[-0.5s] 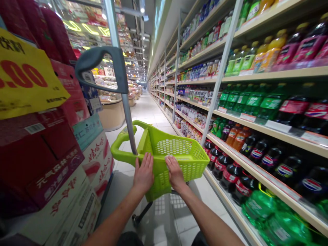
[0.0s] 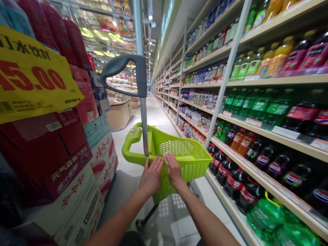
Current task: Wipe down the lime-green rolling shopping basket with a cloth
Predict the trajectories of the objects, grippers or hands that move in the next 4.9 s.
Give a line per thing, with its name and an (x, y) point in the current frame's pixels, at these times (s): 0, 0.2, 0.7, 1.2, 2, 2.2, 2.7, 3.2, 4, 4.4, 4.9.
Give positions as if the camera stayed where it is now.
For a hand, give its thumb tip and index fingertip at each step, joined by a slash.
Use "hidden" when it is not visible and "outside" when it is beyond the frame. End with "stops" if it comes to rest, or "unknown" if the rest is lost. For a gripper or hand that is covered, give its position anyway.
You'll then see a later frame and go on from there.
lime-green rolling shopping basket: (171, 161) (170, 161) (170, 159) (170, 156) (166, 155) stops
small white cloth: (166, 158) (171, 156) (160, 182) (163, 157) (171, 160) (183, 160) (184, 158) (190, 153) (165, 151) (167, 149) (144, 144)
left hand: (156, 172)/(161, 160) (137, 165)/(140, 151) (144, 162)/(147, 152) (149, 162)/(148, 152) (165, 163)/(161, 152) (168, 162)/(165, 151) (161, 163)/(166, 151) (156, 162)/(159, 148) (158, 157)/(162, 148) (161, 152)/(165, 145) (150, 152)/(152, 144)
right hand: (171, 166)/(166, 155) (173, 163)/(169, 152) (164, 185)/(156, 180) (166, 164)/(158, 155) (175, 168)/(171, 157) (186, 170)/(183, 157) (189, 167)/(184, 157) (194, 159)/(189, 148) (184, 152)/(181, 147) (184, 155)/(181, 148) (183, 157)/(181, 149)

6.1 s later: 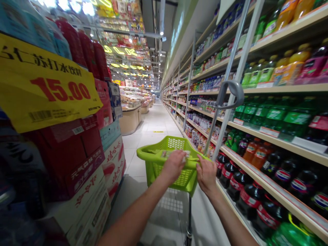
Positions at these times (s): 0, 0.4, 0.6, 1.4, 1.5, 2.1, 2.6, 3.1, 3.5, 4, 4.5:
small white cloth: (183, 156) (161, 150) (186, 158) (162, 153) (180, 158) (198, 162) (189, 162) (181, 159) (186, 159) (179, 159) (179, 158)
left hand: (181, 161)/(184, 155) (164, 154)/(166, 149) (182, 162)/(187, 155) (163, 161)/(166, 154) (178, 165)/(183, 159) (196, 169)/(199, 165) (183, 168)/(188, 163) (177, 166)/(182, 159) (179, 167)/(186, 161) (172, 166)/(178, 159) (170, 165)/(176, 159)
right hand: (198, 164)/(197, 156) (198, 165)/(197, 155) (197, 165)/(198, 154) (200, 166)/(202, 155) (200, 167)/(202, 155) (207, 167)/(210, 154) (205, 169)/(207, 156) (204, 170)/(206, 157) (196, 166)/(199, 153) (197, 169)/(197, 157) (199, 170)/(198, 158)

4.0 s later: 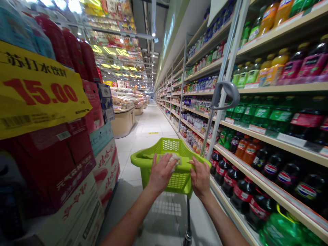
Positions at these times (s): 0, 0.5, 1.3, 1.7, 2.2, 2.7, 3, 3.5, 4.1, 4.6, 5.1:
small white cloth: (174, 161) (173, 159) (181, 160) (164, 156) (162, 155) (175, 158) (162, 160) (188, 162) (200, 162) (209, 162) (199, 164)
left hand: (167, 168)/(173, 160) (165, 167)/(171, 160) (176, 165)/(181, 159) (165, 162)/(169, 155) (165, 162)/(168, 155) (169, 166)/(170, 151) (157, 171)/(160, 156) (165, 171)/(163, 156) (164, 168)/(161, 157) (169, 169)/(164, 157) (173, 169)/(167, 158)
right hand: (192, 169)/(191, 157) (193, 170)/(193, 158) (194, 169)/(193, 157) (195, 169)/(195, 157) (194, 169)/(194, 156) (179, 165)/(179, 151) (159, 169)/(160, 156) (191, 167)/(188, 159) (199, 166)/(195, 159) (208, 170)/(204, 160) (202, 171)/(198, 161)

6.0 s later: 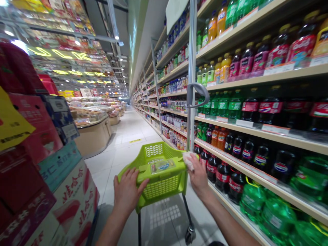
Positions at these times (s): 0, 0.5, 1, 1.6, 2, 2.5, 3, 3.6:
small white cloth: (188, 160) (173, 162) (170, 167) (168, 167) (161, 172) (176, 167) (177, 166) (162, 176)
left hand: (145, 179)/(140, 171) (149, 178)/(143, 173) (152, 179)/(146, 173) (146, 180)/(141, 175) (148, 180)/(143, 174) (143, 181)/(139, 175) (143, 184)/(137, 178) (153, 196)/(150, 175)
right hand: (188, 169)/(184, 160) (177, 170)/(172, 161) (176, 174)/(170, 165) (177, 175)/(169, 166) (171, 178)/(163, 170) (181, 173)/(174, 164) (182, 173)/(177, 164) (169, 182)/(162, 173)

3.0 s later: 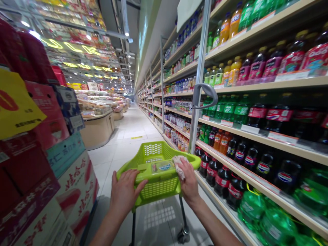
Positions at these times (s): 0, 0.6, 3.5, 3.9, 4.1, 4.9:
lime-green rolling shopping basket: (157, 173) (155, 174) (147, 183) (147, 180) (148, 180) (153, 184)
small white cloth: (179, 165) (163, 173) (170, 176) (175, 173) (164, 181) (185, 187)
left hand: (145, 179)/(139, 172) (154, 192)/(151, 172) (192, 209)/(197, 206) (147, 191)/(143, 177) (147, 194)/(144, 178) (153, 201)/(155, 181)
right hand: (184, 172)/(179, 163) (171, 180)/(164, 170) (177, 182)/(169, 176) (178, 180)/(171, 174) (170, 186)/(163, 182) (188, 201)/(181, 197)

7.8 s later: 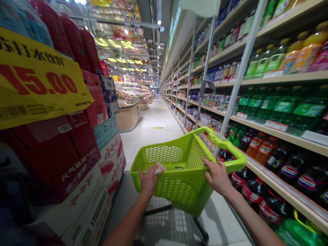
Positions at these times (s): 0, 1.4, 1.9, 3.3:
small white cloth: (159, 169) (136, 171) (144, 174) (161, 179)
left hand: (158, 175)/(163, 167) (132, 179)/(139, 169) (138, 183)/(145, 171) (151, 193)/(159, 179)
right hand: (208, 172)/(201, 160) (204, 181)/(200, 174) stops

